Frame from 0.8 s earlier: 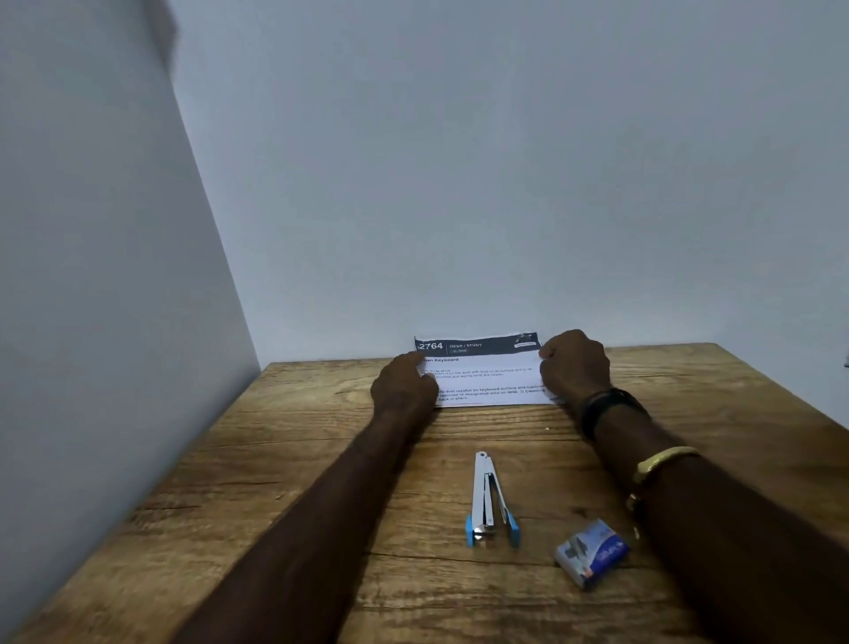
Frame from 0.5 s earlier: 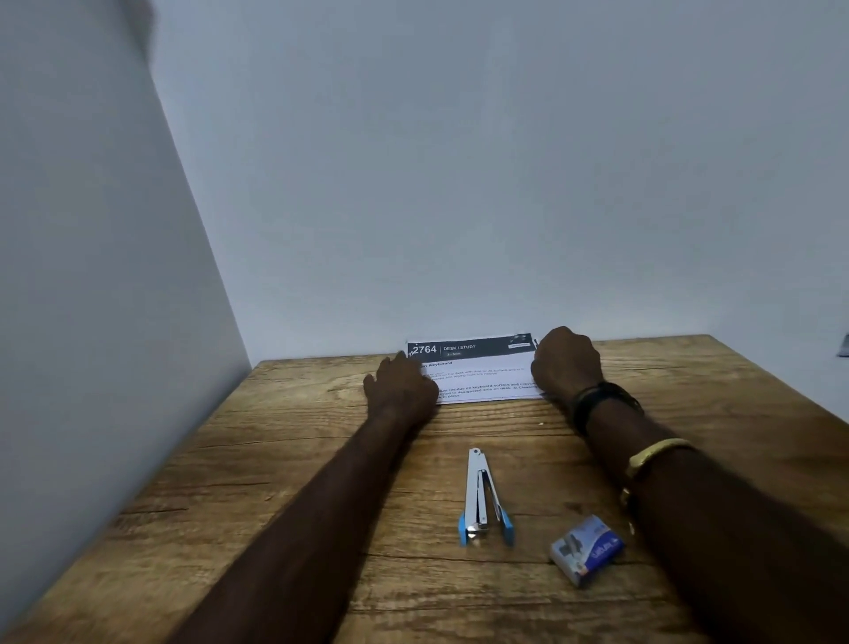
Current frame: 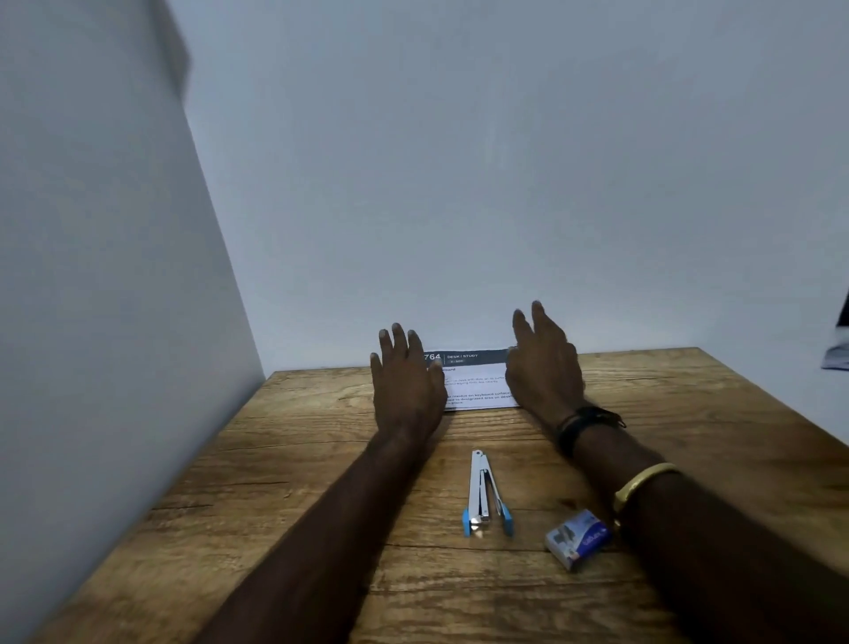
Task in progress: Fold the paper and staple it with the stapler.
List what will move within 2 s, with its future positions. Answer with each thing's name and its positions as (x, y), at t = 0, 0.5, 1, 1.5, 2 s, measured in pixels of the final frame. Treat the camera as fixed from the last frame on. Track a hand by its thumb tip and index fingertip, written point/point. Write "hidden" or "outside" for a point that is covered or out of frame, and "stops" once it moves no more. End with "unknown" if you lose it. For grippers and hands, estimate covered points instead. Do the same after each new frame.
silver and blue stapler: (484, 495) (484, 495) (505, 518) hidden hidden
small blue staple box: (578, 539) (578, 539) (578, 539) (530, 497) (490, 463)
left hand: (433, 357)/(407, 328) (460, 376)/(418, 324) (530, 503)/(476, 463) (506, 520)/(496, 498) (465, 468)/(455, 445)
right hand: (517, 350)/(522, 314) (494, 371)/(504, 299) (524, 534)/(544, 488) (536, 520)/(549, 500) (499, 460)/(486, 444)

